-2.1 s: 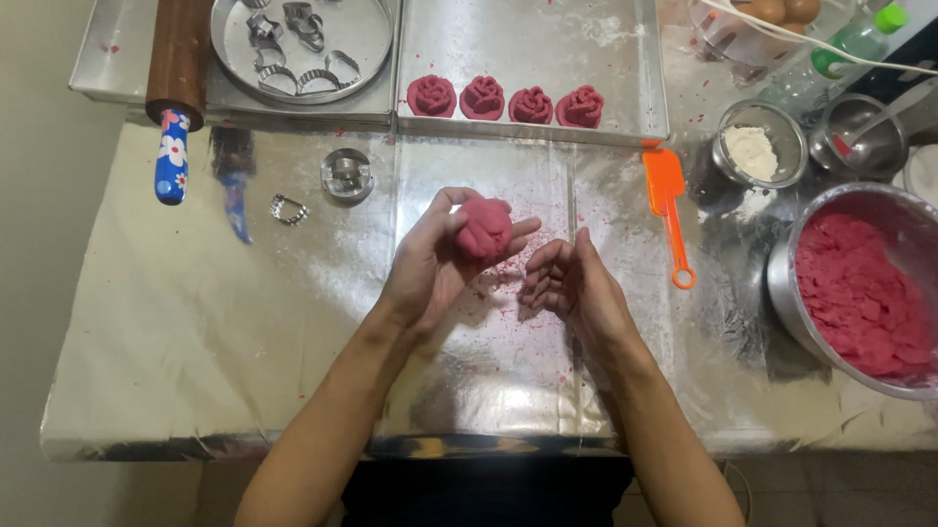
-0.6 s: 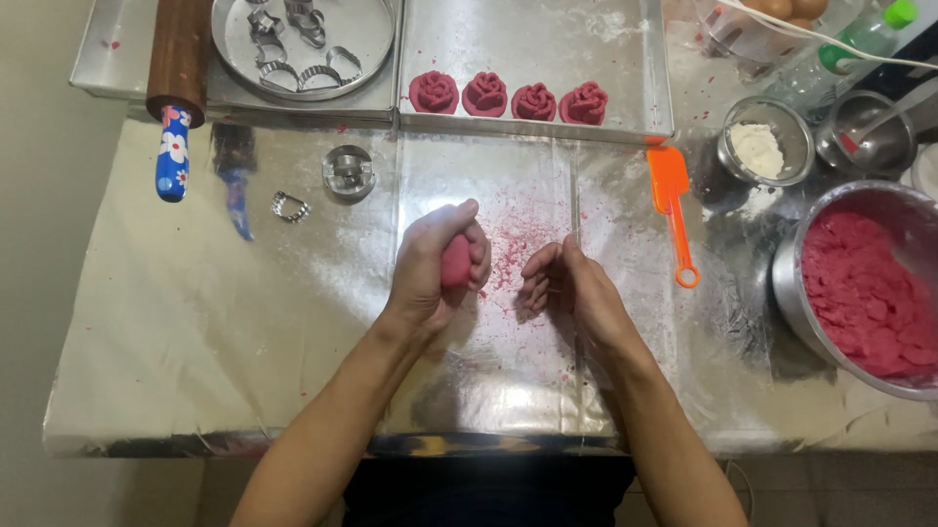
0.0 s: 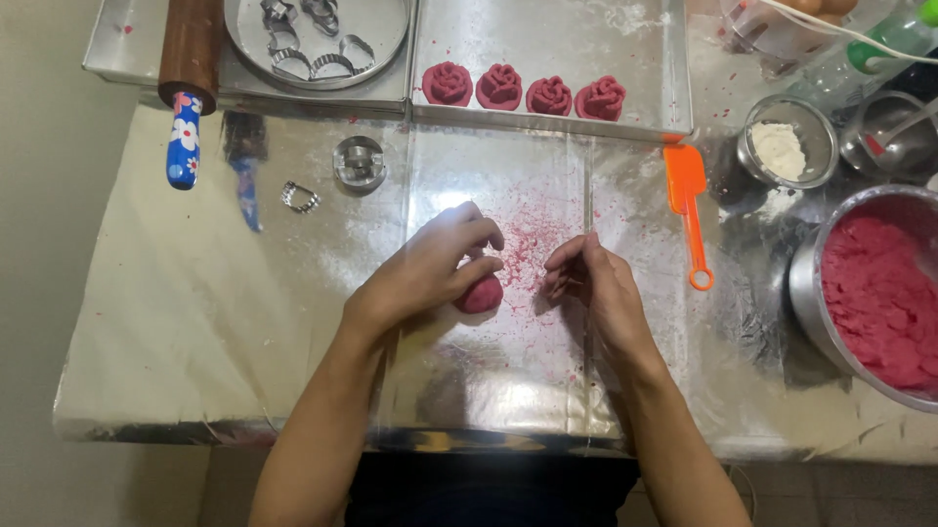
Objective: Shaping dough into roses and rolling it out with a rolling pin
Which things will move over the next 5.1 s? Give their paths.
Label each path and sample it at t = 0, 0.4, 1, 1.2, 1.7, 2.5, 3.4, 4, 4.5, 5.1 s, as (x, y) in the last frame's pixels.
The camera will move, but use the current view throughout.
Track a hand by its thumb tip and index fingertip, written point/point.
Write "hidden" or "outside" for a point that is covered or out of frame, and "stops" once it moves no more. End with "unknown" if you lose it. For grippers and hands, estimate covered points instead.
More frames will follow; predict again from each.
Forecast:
piece of red dough: (476, 291) hidden hidden hidden hidden (478, 307) (457, 286) (475, 303) (468, 299) (460, 294)
left hand: (498, 263)/(498, 249) (515, 317)/(500, 265) (555, 256)/(525, 236) (559, 261)/(546, 202) (567, 276)/(559, 198) (548, 220)/(511, 150) (573, 258)/(560, 184) (526, 200)/(504, 141) (547, 255)/(531, 191) (569, 274)/(574, 205)
right hand: (593, 233)/(545, 265) (591, 231)/(544, 265) (585, 237)/(556, 257) (607, 236)/(572, 254) (629, 231)/(595, 240) (620, 229)/(598, 245) (603, 222)/(581, 249) (608, 222)/(583, 244) stops

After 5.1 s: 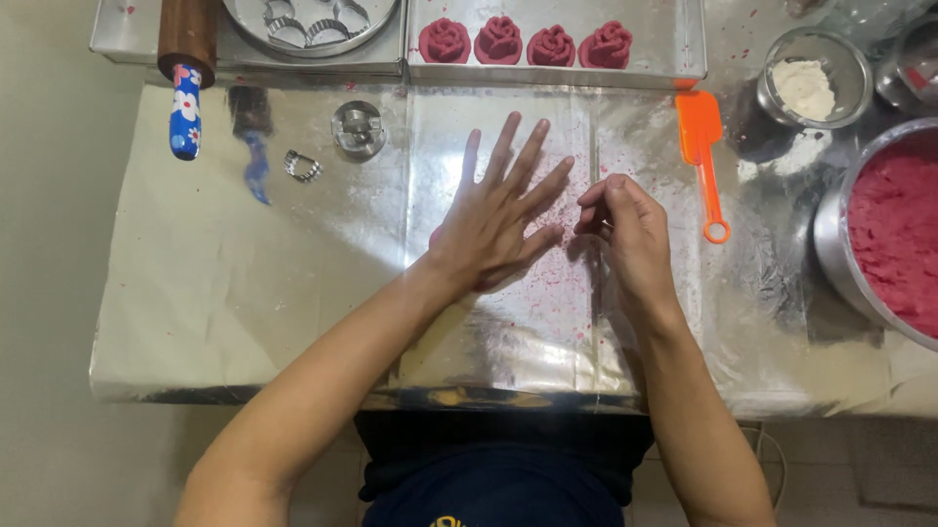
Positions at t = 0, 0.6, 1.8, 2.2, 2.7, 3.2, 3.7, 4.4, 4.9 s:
piece of red dough: (462, 256) (474, 270) (479, 263) (475, 264) (471, 266) (475, 270) (470, 262) stops
left hand: (572, 231)/(576, 160) (565, 224)/(566, 153) (532, 201)/(521, 144) (557, 288)/(577, 204) (565, 230)/(582, 164) (588, 235)/(605, 161) (568, 185)/(571, 115) (545, 208)/(534, 148) (543, 225)/(543, 148)
right hand: (613, 177)/(583, 204) (629, 174)/(598, 199) (647, 172)/(605, 197) (639, 177)/(600, 202) (733, 191)/(677, 205) (697, 194)/(663, 193) (683, 185)/(650, 188) (665, 180)/(631, 187) (662, 178)/(626, 188)

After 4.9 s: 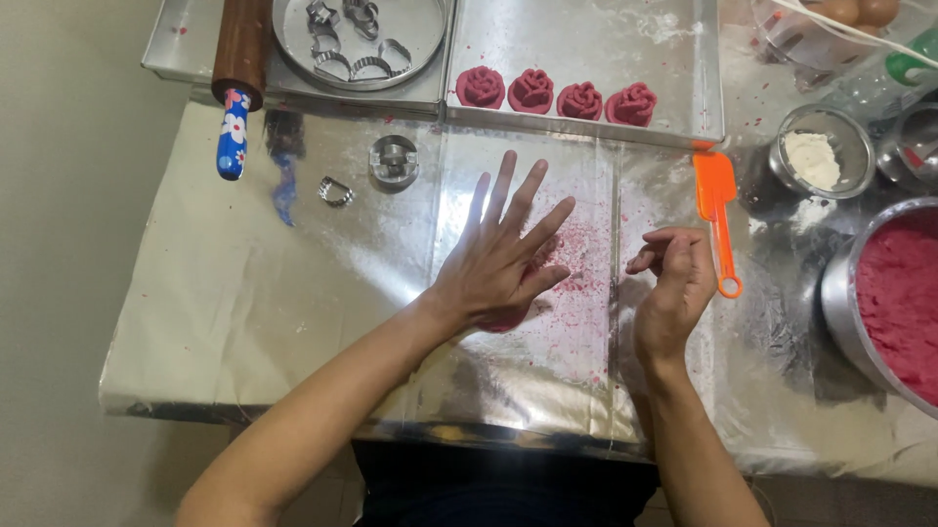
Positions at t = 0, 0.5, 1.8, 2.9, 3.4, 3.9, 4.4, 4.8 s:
piece of red dough: (495, 303) (480, 286) (500, 298) stops
left hand: (573, 270)/(576, 197) (597, 292)/(602, 220) (544, 228)/(547, 206) (560, 211)/(549, 166) (551, 204)/(548, 159) (578, 190)/(581, 140) (588, 200)/(573, 149) (590, 213)/(559, 156)
right hand: (688, 234)/(651, 240) (687, 235)/(649, 241) (582, 272)/(576, 259) (489, 370)/(536, 284) (481, 350)/(542, 281) (518, 318)/(534, 239) (625, 227)/(633, 184) (616, 225)/(619, 198)

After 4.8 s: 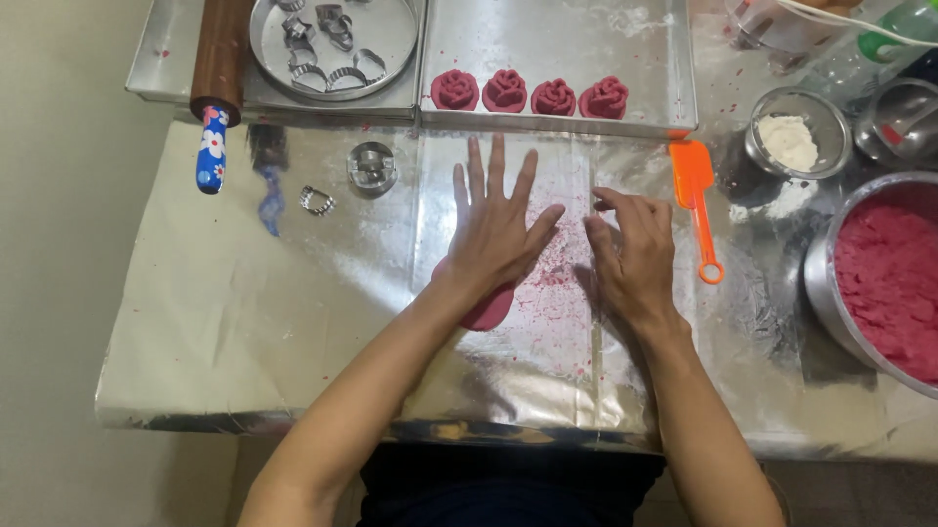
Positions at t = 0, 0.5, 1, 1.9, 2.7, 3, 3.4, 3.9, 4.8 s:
left hand: (565, 207)/(533, 153) (529, 226)/(518, 178) (556, 236)/(536, 184) (521, 209)/(501, 158) (545, 227)/(531, 181) (557, 236)/(541, 189) (521, 190)/(505, 154) (549, 216)/(546, 174) (565, 224)/(539, 171)
right hand: (590, 218)/(594, 191) (595, 225)/(596, 193) (595, 226)/(596, 194) (596, 225)/(597, 196) (604, 222)/(603, 193) (602, 221)/(600, 200) (575, 238)/(576, 232) (559, 252)/(564, 218) (609, 220)/(610, 201)

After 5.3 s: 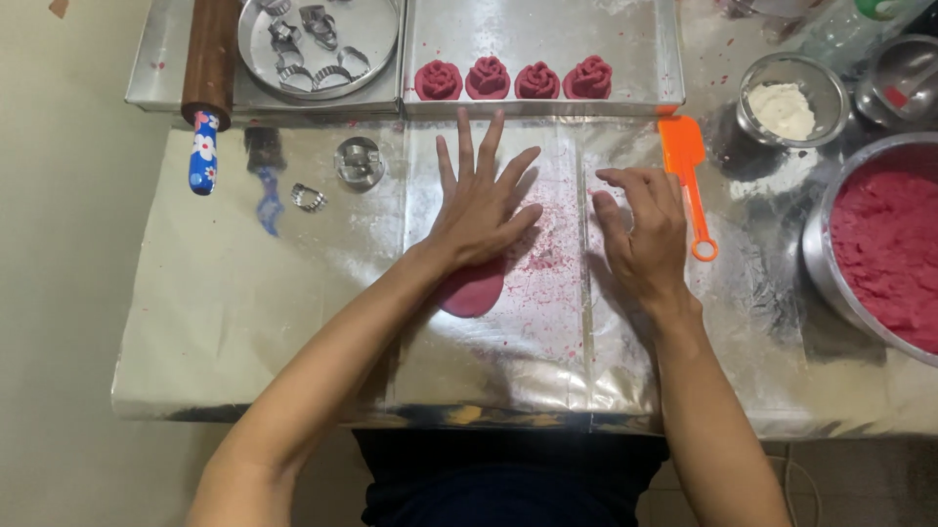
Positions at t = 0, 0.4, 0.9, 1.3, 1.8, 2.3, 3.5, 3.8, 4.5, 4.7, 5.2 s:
left hand: (547, 206)/(537, 152) (520, 219)/(510, 170) (505, 209)/(506, 158) (498, 210)/(489, 165) (525, 226)/(521, 170) (544, 242)/(532, 173) (530, 198)/(522, 147) (514, 213)/(493, 138) (532, 221)/(504, 161) (517, 220)/(522, 177) (544, 247)/(531, 192)
right hand: (600, 193)/(600, 174) (599, 196)/(599, 172) (594, 200)/(592, 179) (582, 202)/(585, 188) (571, 212)/(575, 188) (572, 212)/(579, 186) (576, 209)/(584, 186) (581, 207)/(582, 184) (572, 213)/(579, 186) stops

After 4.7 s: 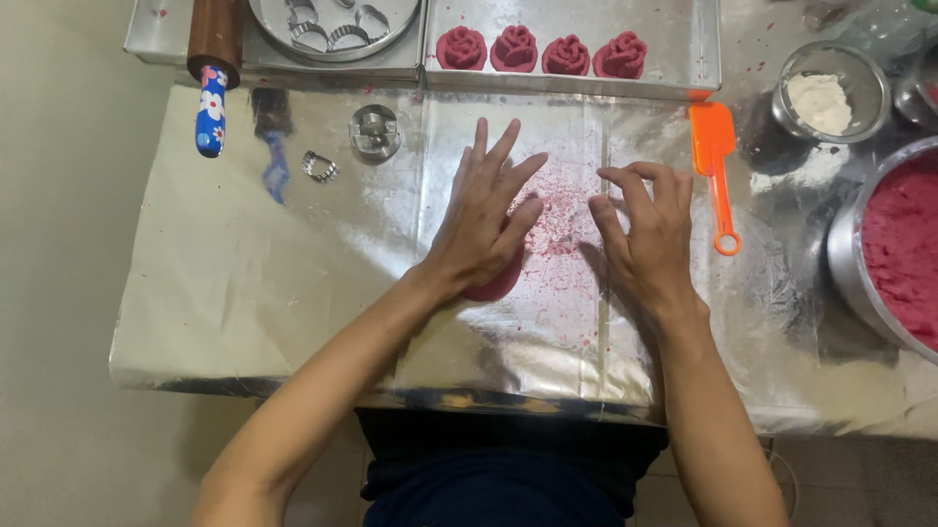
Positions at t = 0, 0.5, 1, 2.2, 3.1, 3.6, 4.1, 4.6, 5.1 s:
piece of red dough: (485, 263) (468, 255) (469, 254) (479, 255) stops
wooden rolling pin with blue floral handles: (217, 18) (217, 18) (217, 18) outside (489, 202) (494, 220) (500, 224) (496, 228) (491, 258)
left hand: (542, 203)/(547, 158) (565, 233)/(554, 175) (560, 230)/(553, 168) (259, 64)/(165, 23) (280, 242)/(317, 207) (344, 222)/(355, 212) (363, 153)/(356, 174) (369, 159)/(342, 149) (363, 193)/(351, 151)
right hand: (595, 198)/(602, 172) (592, 199)/(599, 175) (597, 198)/(600, 173) (421, 203)/(423, 197) (591, 153)/(647, 117) (639, 215)/(648, 226) (623, 183)/(622, 190) (605, 178)/(612, 129) (611, 221)/(628, 163)

